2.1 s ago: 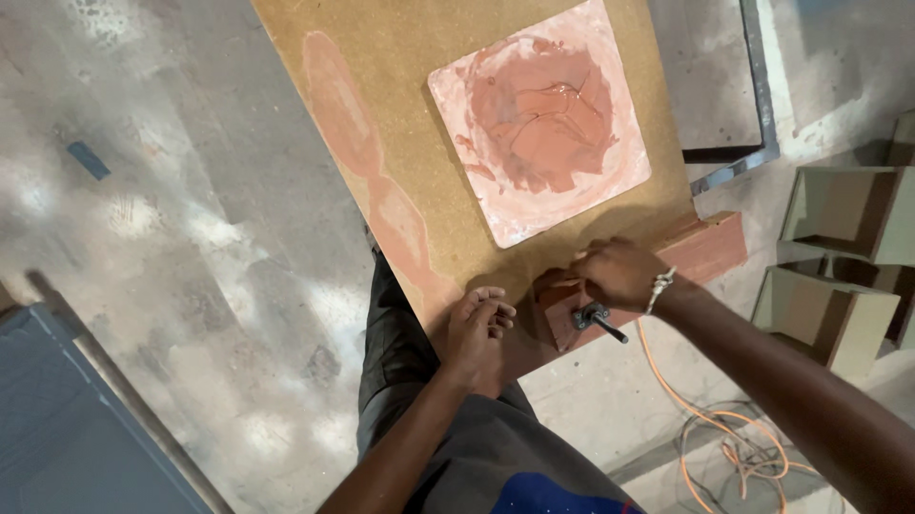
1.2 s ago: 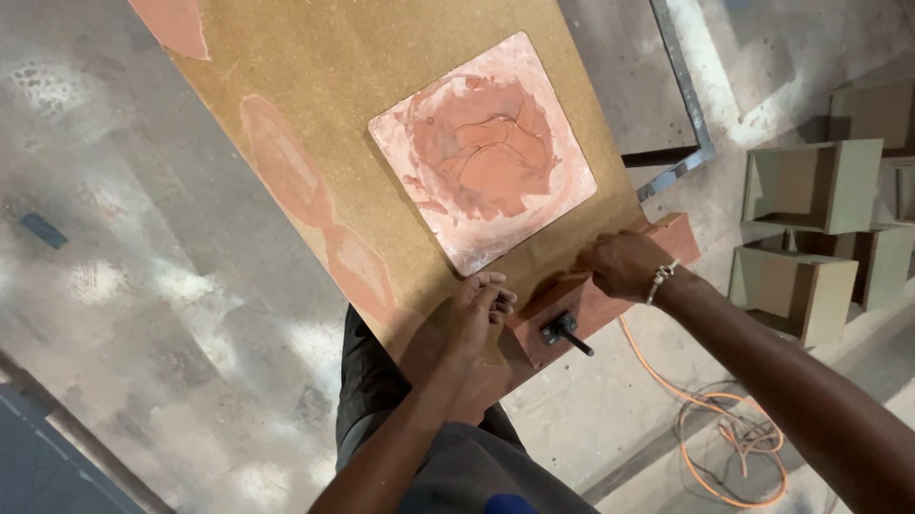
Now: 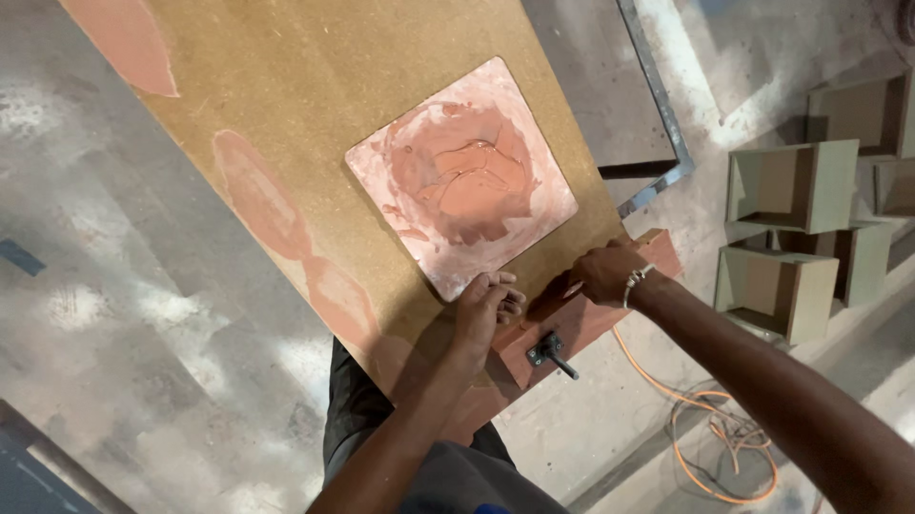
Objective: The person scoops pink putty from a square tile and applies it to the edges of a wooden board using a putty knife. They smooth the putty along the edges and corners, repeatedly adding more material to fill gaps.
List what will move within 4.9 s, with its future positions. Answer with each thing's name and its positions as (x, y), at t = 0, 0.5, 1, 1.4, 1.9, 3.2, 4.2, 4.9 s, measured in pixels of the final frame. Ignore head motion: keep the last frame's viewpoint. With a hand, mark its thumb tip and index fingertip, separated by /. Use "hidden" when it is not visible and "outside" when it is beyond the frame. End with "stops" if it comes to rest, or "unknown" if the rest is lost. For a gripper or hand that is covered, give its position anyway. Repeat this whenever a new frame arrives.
flat metal putty knife: (570, 287) (610, 261) (624, 241) (637, 244) (453, 248) (442, 249) (387, 387) outside
left hand: (504, 287)/(511, 282) (508, 281)/(516, 275) (513, 284)/(521, 278) (494, 292)/(501, 291) (415, 261)/(414, 284) (430, 217)/(440, 228) (411, 335)/(434, 368) outside
right hand: (588, 282)/(581, 282) (631, 253)/(617, 254) (647, 238)/(628, 243) (663, 254)/(624, 233) (456, 272)/(461, 237) (559, 310)/(568, 285) (423, 462)/(475, 396) outside

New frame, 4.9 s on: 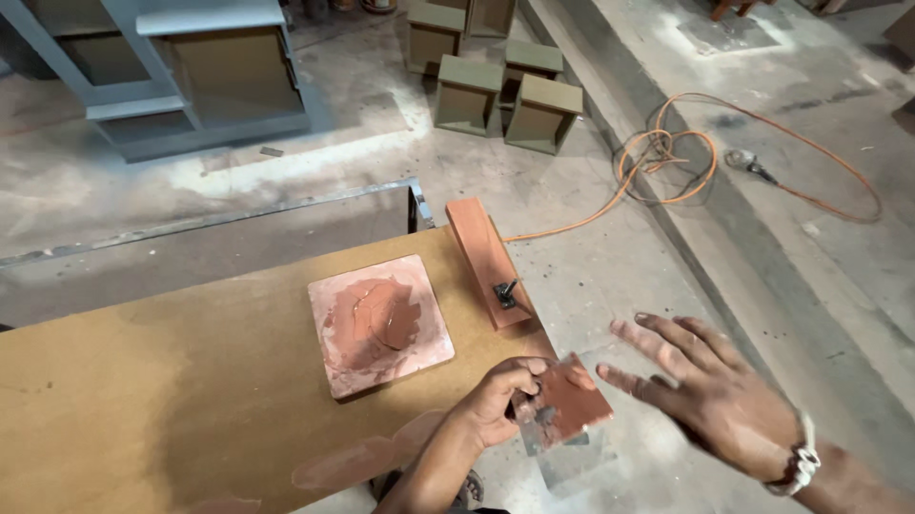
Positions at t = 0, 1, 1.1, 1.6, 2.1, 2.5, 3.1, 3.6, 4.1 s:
flat metal putty knife: (562, 404) (437, 337) (429, 330) (421, 335) (466, 376) (428, 356) (418, 330) (436, 300) (467, 268)
left hand: (533, 389)/(577, 384) (412, 325)/(430, 316) (407, 320)/(425, 317) (398, 326)/(414, 319) (446, 361)/(464, 355) (407, 343)/(424, 334) (401, 321)/(418, 314) (416, 292)/(440, 279) (445, 264)/(459, 255)
right hand: (665, 397)/(601, 362) (465, 261)/(463, 238) (458, 248)/(455, 226) (475, 288)/(473, 270) (491, 347)/(472, 324) (510, 311)/(483, 317) (469, 203)/(455, 208) (464, 295)/(442, 275) (492, 228)/(474, 224)

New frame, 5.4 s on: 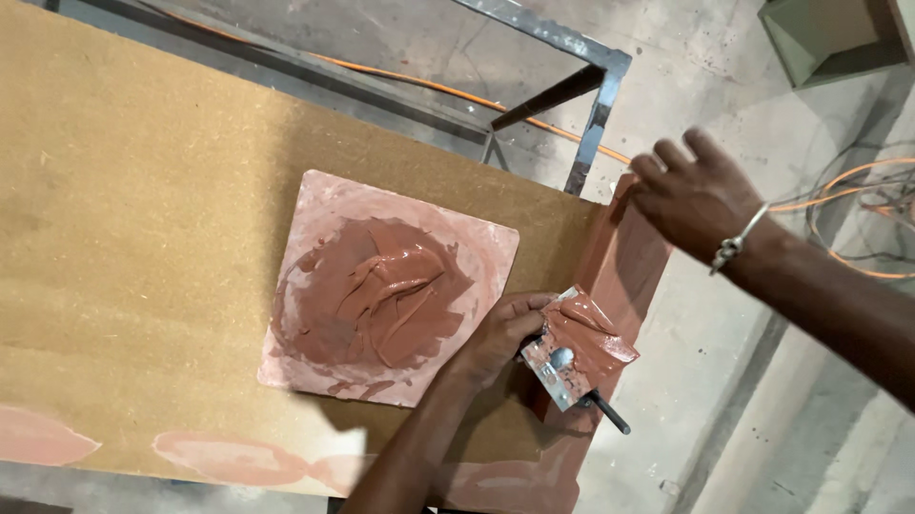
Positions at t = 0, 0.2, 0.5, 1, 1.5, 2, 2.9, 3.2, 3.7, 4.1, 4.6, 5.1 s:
flat metal putty knife: (578, 348) (576, 348) (568, 348) (503, 494) (471, 486) outside outside outside (445, 508) (448, 496) outside (507, 503)
left hand: (546, 318)/(571, 308) (544, 319)/(571, 310) (540, 318)/(567, 311) (480, 460)/(524, 441) (457, 446)/(478, 446) outside outside/(473, 501) outside (439, 484)/(450, 486) (438, 480)/(465, 474) outside (512, 480)/(531, 473)
right hand: (671, 204)/(651, 190) (643, 207)/(618, 194) (682, 158)/(652, 141) outside/(571, 497) (560, 482)/(555, 440) (540, 461)/(599, 443) (563, 480)/(608, 449) (523, 472)/(588, 457) (525, 463)/(576, 435) (513, 471)/(564, 448) outside (557, 460)/(595, 439)

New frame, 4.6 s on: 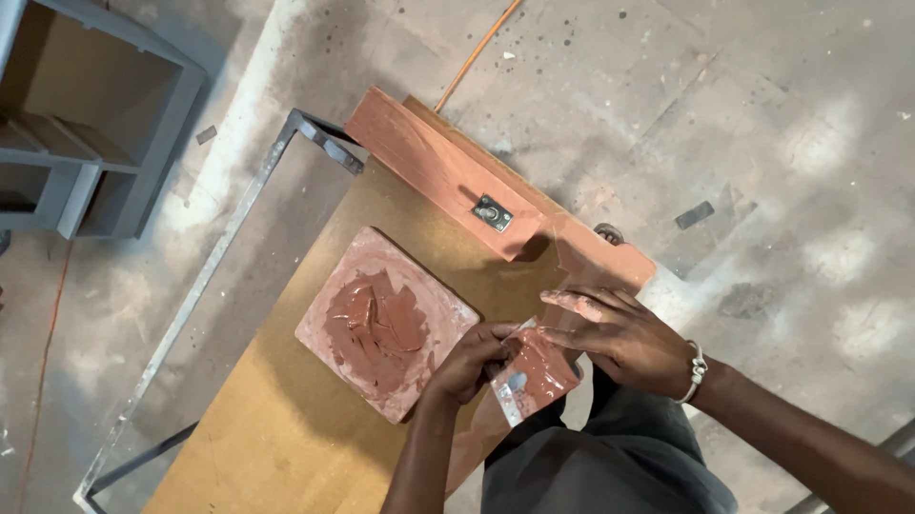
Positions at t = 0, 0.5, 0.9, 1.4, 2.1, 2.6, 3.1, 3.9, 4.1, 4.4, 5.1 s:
flat metal putty knife: (532, 374) (518, 331) (515, 329) (502, 336) (494, 344) (496, 345) (495, 342) (493, 343) (504, 342) (516, 347) (481, 361)
left hand: (507, 351)/(531, 339) (494, 320)/(515, 299) (490, 318)/(513, 299) (477, 326)/(500, 307) (477, 331)/(492, 319) (473, 340)/(494, 317) (473, 335)/(493, 314) (473, 327)/(496, 307) (483, 329)/(506, 309) (494, 332)/(519, 315) (461, 351)/(477, 330)
right hand: (591, 355)/(541, 335) (543, 267)/(549, 224) (562, 267)/(563, 223) (549, 273)/(523, 236) (568, 339)/(534, 330) (534, 260)/(552, 212) (532, 274)/(555, 225) (573, 256)/(559, 206) (562, 241)/(546, 211) (562, 309)/(532, 275) (557, 295)/(517, 248)

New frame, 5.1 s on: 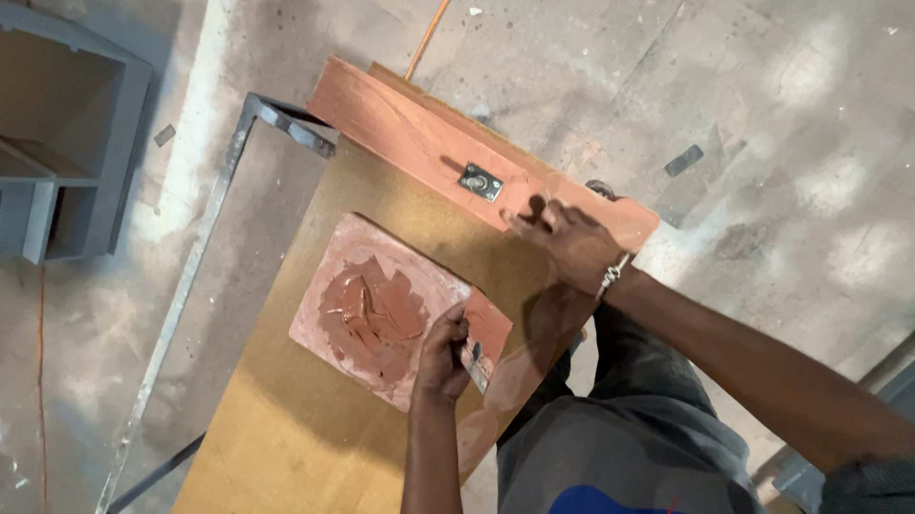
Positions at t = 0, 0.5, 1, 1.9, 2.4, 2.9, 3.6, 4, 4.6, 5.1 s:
flat metal putty knife: (485, 340) (486, 339) (486, 341) (508, 336) (510, 306) (513, 304) (519, 353) (534, 333) outside outside
left hand: (463, 332)/(476, 308) (463, 332)/(478, 308) (463, 331)/(462, 321) (479, 329)/(502, 306) (482, 301)/(504, 277) (485, 301)/(503, 279) (491, 352)/(497, 341) (490, 348)/(508, 336) outside outside
right hand: (556, 261)/(508, 216) (542, 264)/(512, 221) (511, 244)/(540, 187) (559, 302)/(506, 303) (534, 200)/(496, 180) (542, 211)/(506, 192) (553, 371)/(476, 362) (557, 448)/(508, 420) outside outside

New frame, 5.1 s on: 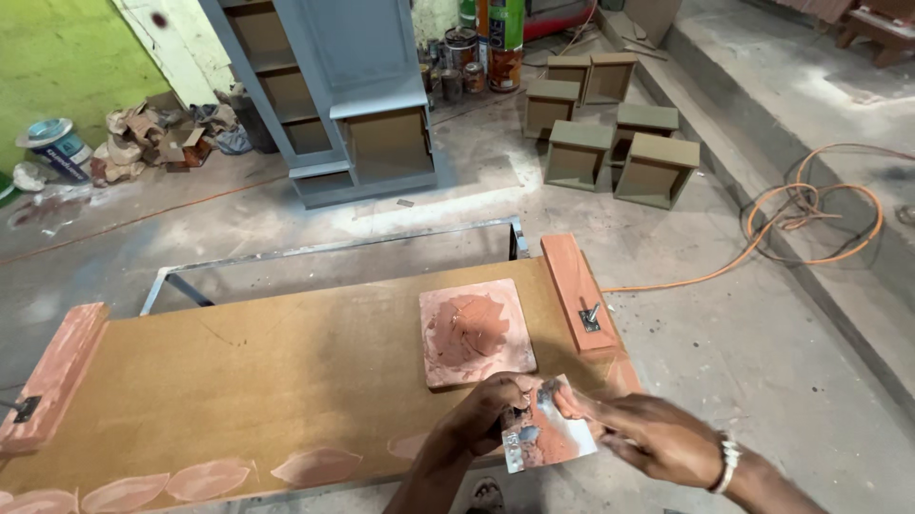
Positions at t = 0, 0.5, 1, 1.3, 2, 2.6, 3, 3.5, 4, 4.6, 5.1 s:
flat metal putty knife: (546, 425) (547, 403) (469, 357) (505, 360) (533, 349) (482, 340) (468, 361) (445, 376) (458, 331) (503, 368) (577, 410)
left hand: (524, 407)/(536, 401) (523, 382)/(546, 380) (451, 357)/(460, 351) (477, 366)/(480, 367) (466, 367)/(471, 372) (452, 380)/(443, 358) (439, 397)/(437, 379) (438, 395)/(432, 386) (437, 393)/(431, 384) (456, 377)/(457, 384) (557, 415)/(560, 402)
right hand: (608, 450)/(569, 392) (578, 456)/(561, 359) (501, 401)/(500, 357) (515, 371)/(506, 377) (540, 341)/(536, 337) (492, 350)/(490, 343) (467, 378)/(470, 368) (452, 376)/(456, 367) (453, 344)/(459, 340) (518, 370)/(509, 369) (619, 407)/(617, 369)

